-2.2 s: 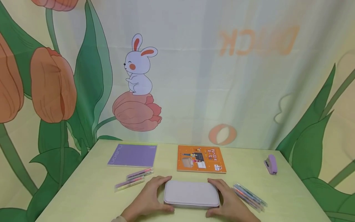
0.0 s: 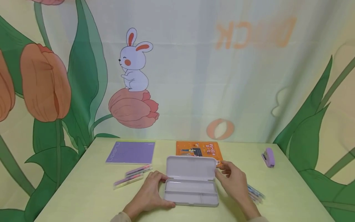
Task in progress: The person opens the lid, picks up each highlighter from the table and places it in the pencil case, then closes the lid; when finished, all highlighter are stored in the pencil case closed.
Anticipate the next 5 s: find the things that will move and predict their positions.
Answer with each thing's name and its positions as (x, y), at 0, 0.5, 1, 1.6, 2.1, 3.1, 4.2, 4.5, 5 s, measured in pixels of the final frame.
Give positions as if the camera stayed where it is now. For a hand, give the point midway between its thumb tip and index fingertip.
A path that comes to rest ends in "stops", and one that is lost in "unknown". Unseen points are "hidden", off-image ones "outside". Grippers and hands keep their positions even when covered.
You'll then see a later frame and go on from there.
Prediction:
green highlighter: (256, 191) (256, 191) (246, 184) (250, 178) (221, 171) (191, 186) stops
right hand: (216, 161) (243, 171) (245, 179) (242, 171) (216, 165) (196, 170) (228, 159) (238, 164) (240, 176)

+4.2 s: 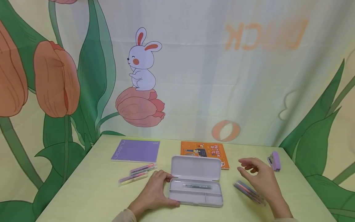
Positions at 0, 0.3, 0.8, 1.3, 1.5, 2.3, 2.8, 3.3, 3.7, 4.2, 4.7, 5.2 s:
blue highlighter: (248, 189) (248, 189) (248, 189) (248, 186) (249, 186) (241, 176) (223, 172) (203, 174) (194, 186) (195, 189) stops
right hand: (233, 160) (243, 166) (244, 179) (246, 181) (246, 182) (233, 171) (216, 167) (198, 170) (195, 174) (200, 171) (218, 164) (244, 171)

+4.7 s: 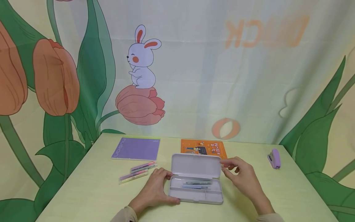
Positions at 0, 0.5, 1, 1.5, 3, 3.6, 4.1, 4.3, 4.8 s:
orange-pink highlighter: (250, 190) (250, 190) (250, 190) (250, 188) (224, 171) (201, 175) (196, 184) stops
right hand: (218, 162) (244, 168) (246, 178) (244, 182) (216, 166) (194, 170) (200, 166) (206, 164) (228, 162)

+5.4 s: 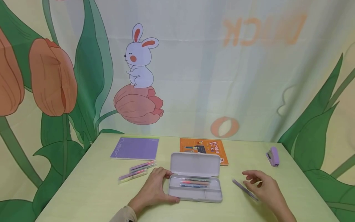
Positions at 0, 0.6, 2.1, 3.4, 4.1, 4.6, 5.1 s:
gray-purple highlighter: (245, 190) (243, 186) (205, 172) (195, 181) stops
left hand: (177, 182) (176, 181) (176, 181) (176, 181) (176, 181) (167, 166) (148, 159)
right hand: (238, 173) (238, 181) (201, 168) (214, 171) (213, 181) stops

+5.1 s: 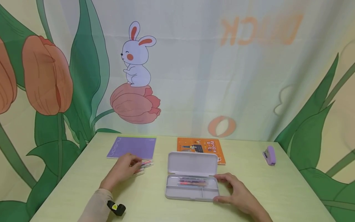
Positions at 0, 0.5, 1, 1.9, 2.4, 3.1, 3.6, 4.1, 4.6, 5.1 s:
pink and purple highlighter: (143, 162) (143, 164) (141, 163) (175, 171) (196, 183) stops
left hand: (146, 158) (145, 162) (147, 160) (177, 167) (195, 173) (177, 156) (154, 152) (146, 158) (145, 162) (147, 157)

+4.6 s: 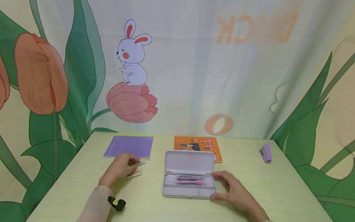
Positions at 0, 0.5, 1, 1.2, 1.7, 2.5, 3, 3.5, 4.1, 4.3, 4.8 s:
gray-green highlighter: (139, 164) (140, 159) (151, 159) (163, 164) (179, 185) (181, 193) stops
purple and pink highlighter: (125, 175) (125, 175) (125, 175) (125, 175) (125, 175) (125, 175) (125, 175) (125, 175) (130, 171) (131, 169) (138, 163)
left hand: (142, 161) (144, 156) (157, 156) (166, 161) (184, 178) (165, 157) (146, 150) (139, 159) (136, 167) (137, 165) (144, 161)

